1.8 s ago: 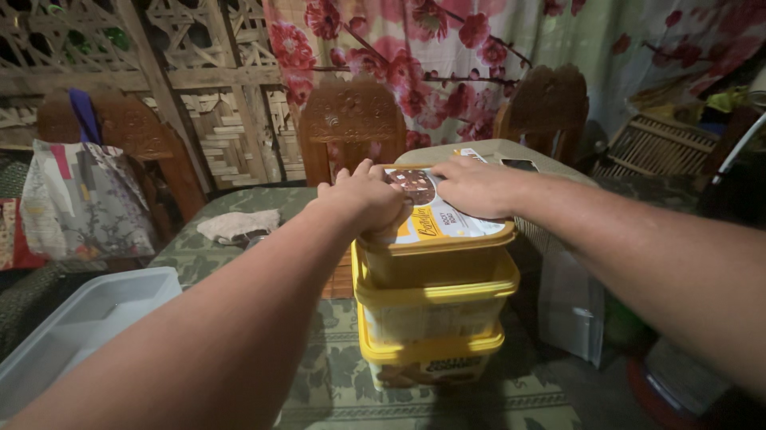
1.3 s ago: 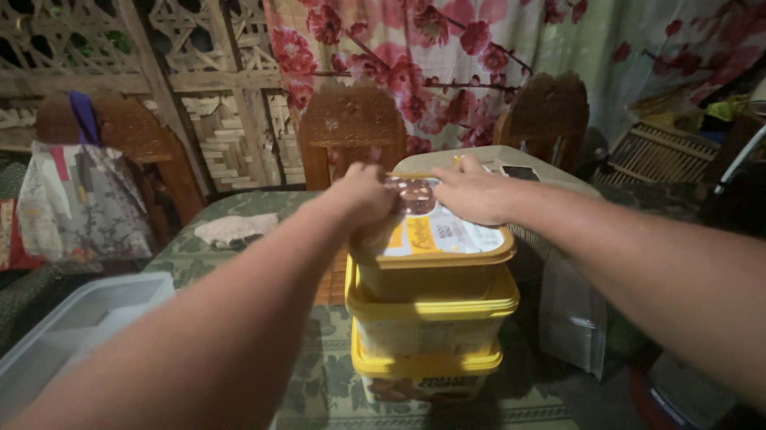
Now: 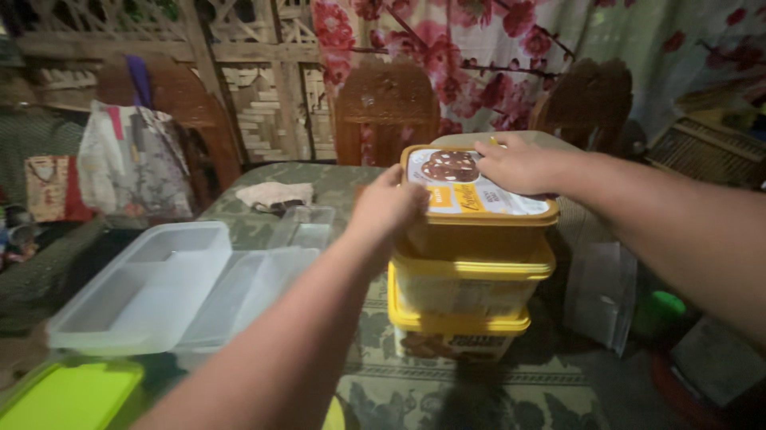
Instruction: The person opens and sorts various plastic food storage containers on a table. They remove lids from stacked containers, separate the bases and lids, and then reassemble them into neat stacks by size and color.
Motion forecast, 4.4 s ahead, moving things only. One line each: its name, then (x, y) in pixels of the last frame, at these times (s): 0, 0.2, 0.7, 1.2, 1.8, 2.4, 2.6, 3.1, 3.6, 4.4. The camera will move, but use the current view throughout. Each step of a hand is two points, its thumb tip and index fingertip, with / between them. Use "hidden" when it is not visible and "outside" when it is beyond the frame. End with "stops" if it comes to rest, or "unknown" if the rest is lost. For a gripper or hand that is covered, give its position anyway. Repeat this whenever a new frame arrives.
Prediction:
round yellow plastic bowl: (334, 416) (334, 416) (334, 416) (334, 416) (334, 416) (334, 416) (334, 416) (326, 424) (341, 411) outside
clear divided rectangular container: (146, 287) (146, 287) (146, 287) (146, 287) (146, 287) (146, 287) (146, 287) (146, 287) (146, 287) (161, 283)
left hand: (422, 191)/(418, 170) (430, 198)/(412, 163) (436, 203)/(410, 171) (431, 199)/(406, 167) (423, 194)/(402, 168) (293, 318)/(295, 296) outside/(226, 416) outside outside/(30, 415) (113, 360)/(121, 336)
right hand: (486, 163)/(483, 147) (476, 165)/(486, 149) (476, 200)/(491, 176) (476, 196)/(488, 174) (472, 195)/(480, 187) (396, 271)/(393, 259) (330, 413)/(332, 371) outside/(354, 392) (367, 429)/(377, 388) (267, 380)/(272, 366)

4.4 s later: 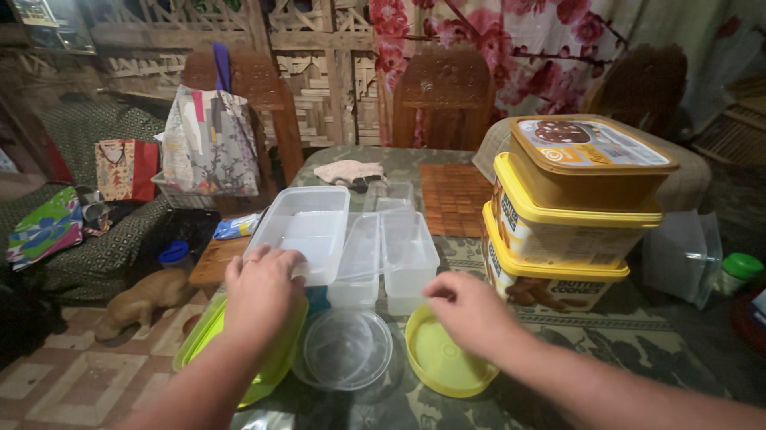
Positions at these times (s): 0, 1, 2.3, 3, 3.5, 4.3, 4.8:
clear divided rectangular container: (299, 233) (439, 262) (451, 262) (546, 314) (657, 360) (575, 399) outside
gray rectangular lid: hidden (291, 248) (295, 188) (652, 274) (695, 387) (662, 389) (610, 385)
left hand: (299, 284)/(301, 266) (403, 315)/(396, 265) (260, 201)/(248, 168) (568, 305)/(590, 298) outside outside (542, 397)/(524, 387)
right hand: (430, 300)/(427, 292) (490, 269)/(471, 267) (499, 279)/(482, 277) (615, 334)/(590, 321) (698, 389)/(672, 388) (666, 382)/(635, 395) (656, 412)/(642, 398)

